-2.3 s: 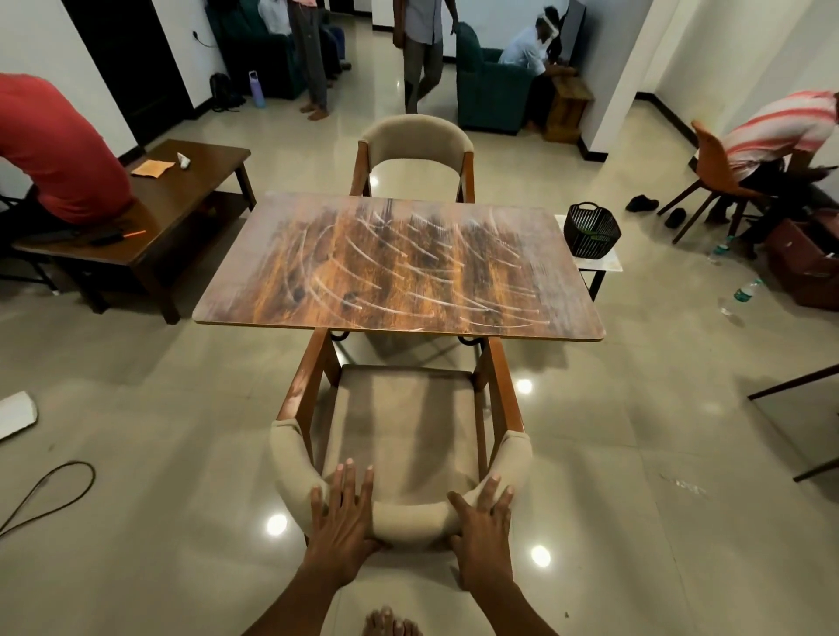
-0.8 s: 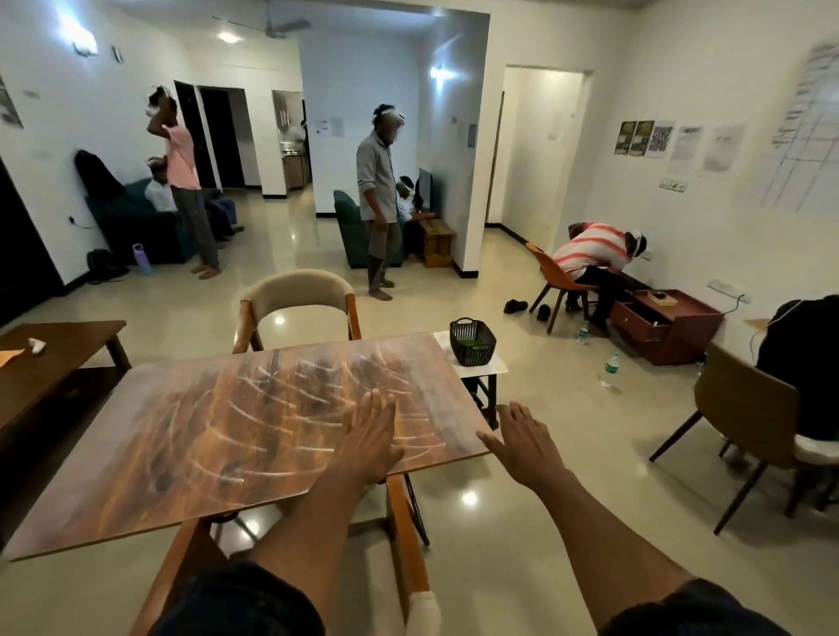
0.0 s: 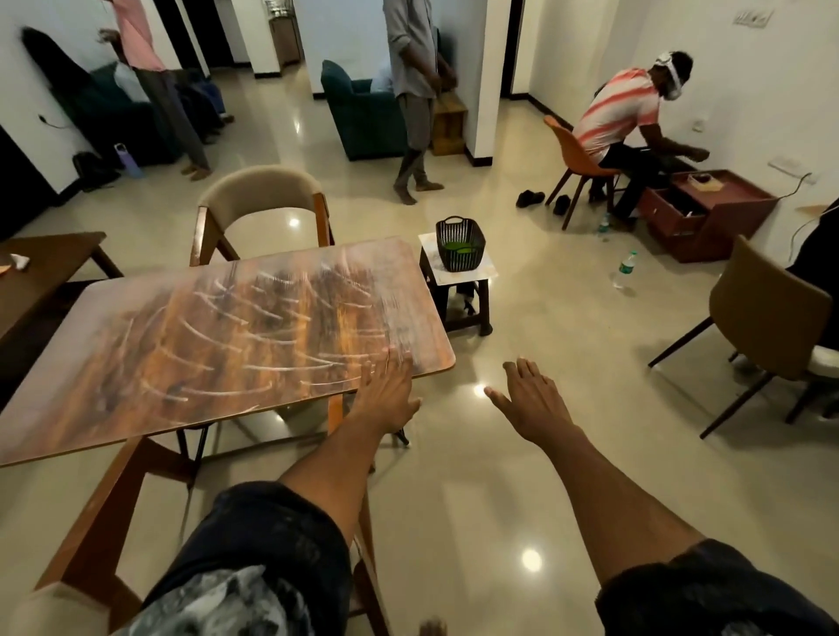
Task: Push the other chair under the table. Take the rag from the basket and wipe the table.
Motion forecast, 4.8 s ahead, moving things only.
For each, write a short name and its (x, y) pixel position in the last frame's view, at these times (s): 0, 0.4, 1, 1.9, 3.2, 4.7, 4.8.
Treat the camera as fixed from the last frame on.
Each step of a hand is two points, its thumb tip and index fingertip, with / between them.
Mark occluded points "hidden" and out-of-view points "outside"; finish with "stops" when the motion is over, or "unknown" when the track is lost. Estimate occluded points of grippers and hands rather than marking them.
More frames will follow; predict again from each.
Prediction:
left hand: (420, 395)/(406, 348) (440, 352)/(427, 314) (456, 299)/(444, 266) (495, 245)/(481, 221) (465, 200)/(451, 187) (452, 252)/(445, 246) (452, 250)/(451, 249)
right hand: (488, 387)/(508, 371) (497, 343)/(515, 334) (503, 294)/(519, 283) (533, 235)/(541, 233) (483, 184)/(487, 188) (468, 248)/(462, 241) (467, 249)/(464, 244)

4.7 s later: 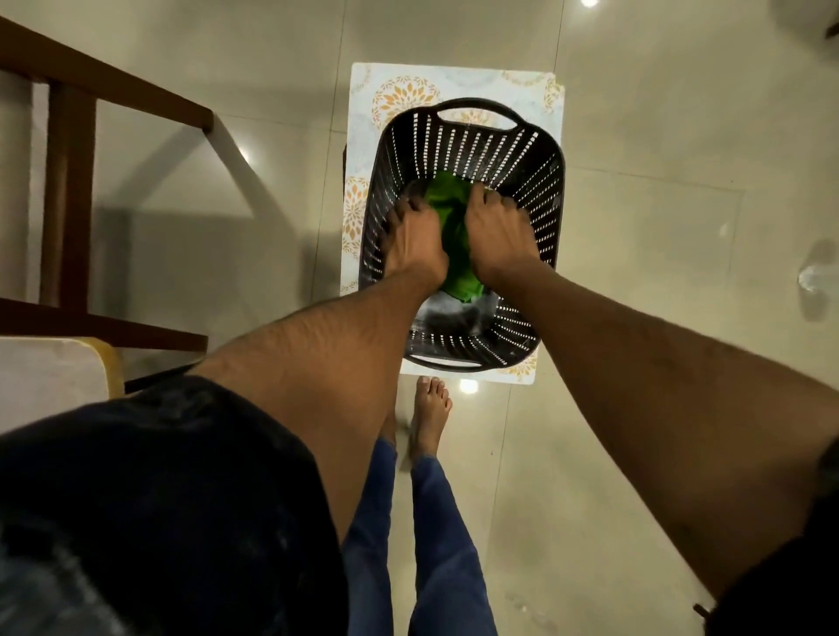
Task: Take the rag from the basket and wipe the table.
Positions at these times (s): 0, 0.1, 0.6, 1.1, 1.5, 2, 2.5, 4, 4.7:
green cloth rag: (454, 236) (456, 245) (527, 248) hidden hidden hidden hidden outside outside
left hand: (423, 252)/(413, 205) (426, 249)/(427, 231) (509, 259)/(498, 259) unknown
right hand: (489, 246)/(486, 197) (484, 249)/(486, 213) (534, 267)/(565, 245) unknown

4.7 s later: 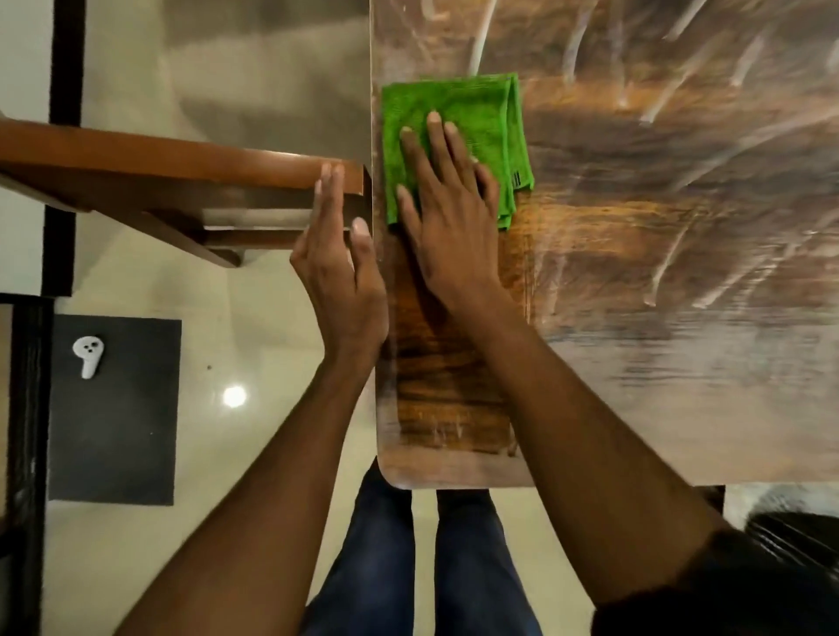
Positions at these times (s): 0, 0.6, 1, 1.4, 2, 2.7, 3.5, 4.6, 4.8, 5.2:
green cloth rag: (454, 151) (556, 373) (546, 192) (553, 395) (665, 233) (447, 442) (677, 375) (816, 280) (791, 421) outside
left hand: (354, 220)/(332, 176) (400, 288)/(378, 240) (458, 260)/(445, 204) (454, 260)/(446, 204) (457, 261)/(444, 205) (454, 258)/(446, 207) (485, 274)/(468, 211) (712, 298)/(716, 240) (708, 297)/(713, 239) (715, 298)/(715, 238)
right hand: (408, 188)/(418, 134) (513, 384)/(538, 332) (511, 141)/(539, 87) (522, 389)/(562, 339) (624, 229)/(672, 179) (397, 477)/(423, 414) (618, 361)/(674, 318) (766, 286)/(811, 233) (737, 427)/(778, 378) (812, 230)/outside

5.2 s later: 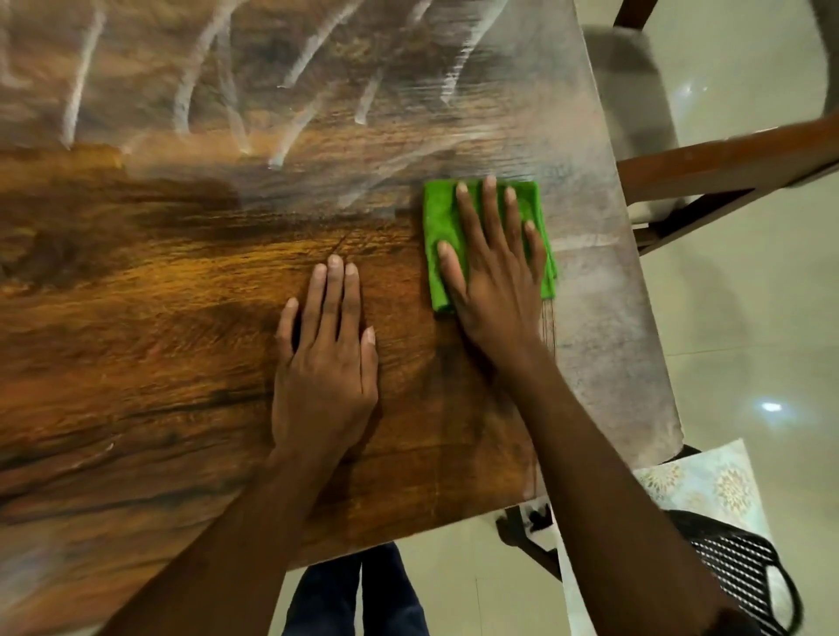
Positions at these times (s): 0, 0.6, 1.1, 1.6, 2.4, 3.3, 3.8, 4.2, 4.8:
green cloth rag: (488, 245) (526, 419) (507, 258) (558, 429) (420, 464) (582, 227) (612, 409) (595, 405) (148, 500)
left hand: (366, 329)/(344, 270) (366, 328)/(342, 267) (368, 327)/(348, 268) (372, 330)/(352, 268) (375, 333)/(357, 271) (500, 329)/(479, 274) (500, 327)/(477, 272) (490, 330)/(470, 275) outside
right hand: (449, 247)/(475, 194) (488, 416)/(513, 357) (485, 280)/(506, 225) (545, 456)/(563, 396) (418, 529)/(431, 453) (590, 254)/(595, 201) (616, 413)/(638, 355) (568, 400)/(595, 344) (4, 583)/outside

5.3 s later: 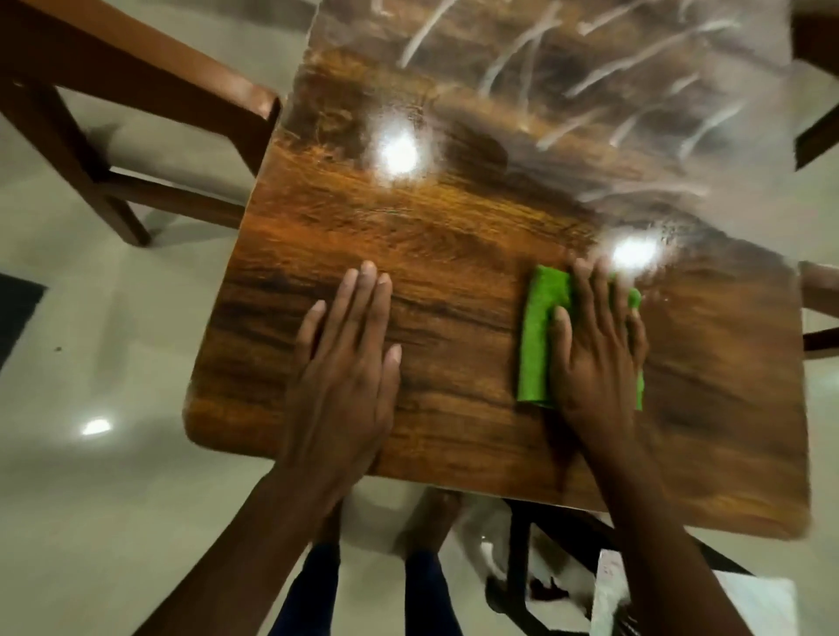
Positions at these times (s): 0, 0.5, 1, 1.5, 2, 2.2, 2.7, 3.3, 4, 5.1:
green cloth rag: (581, 338) (655, 430) (703, 360) (723, 283) (720, 419) (738, 417) (758, 430) stops
left hand: (391, 342)/(377, 277) (598, 324)/(598, 266) (601, 328)/(599, 271) (599, 328)/(598, 270) (602, 329)/(602, 272) (618, 321)/(584, 275) outside unknown
right hand: (566, 312)/(591, 264) (676, 421)/(698, 376) (728, 333)/(763, 300) (746, 266)/(786, 235) (742, 402)/(792, 369) outside unknown

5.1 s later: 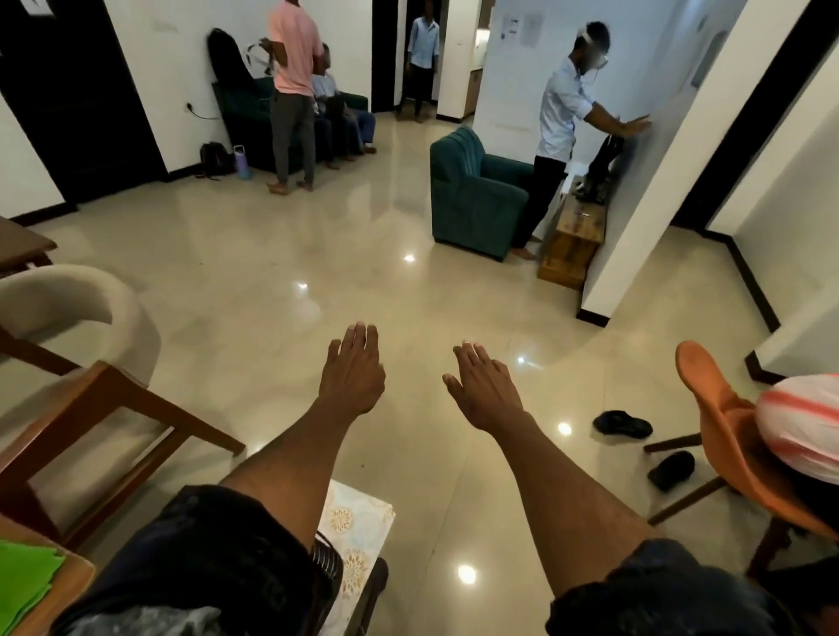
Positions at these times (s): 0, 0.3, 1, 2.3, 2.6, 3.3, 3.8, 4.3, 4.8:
green cloth rag: (18, 581) (18, 581) (18, 581) (18, 581) (18, 581) (18, 581) (18, 581) outside outside
left hand: (375, 363)/(366, 326) (371, 330)/(360, 298) (384, 300)/(369, 281) (196, 268)/(164, 260) (145, 314)/(103, 317) (14, 427)/outside outside outside outside
right hand: (449, 372)/(459, 348) (449, 332)/(456, 312) (432, 295)/(429, 285) (235, 252)/(221, 247) (152, 274)/(128, 269) (13, 363)/outside outside (0, 595)/outside outside

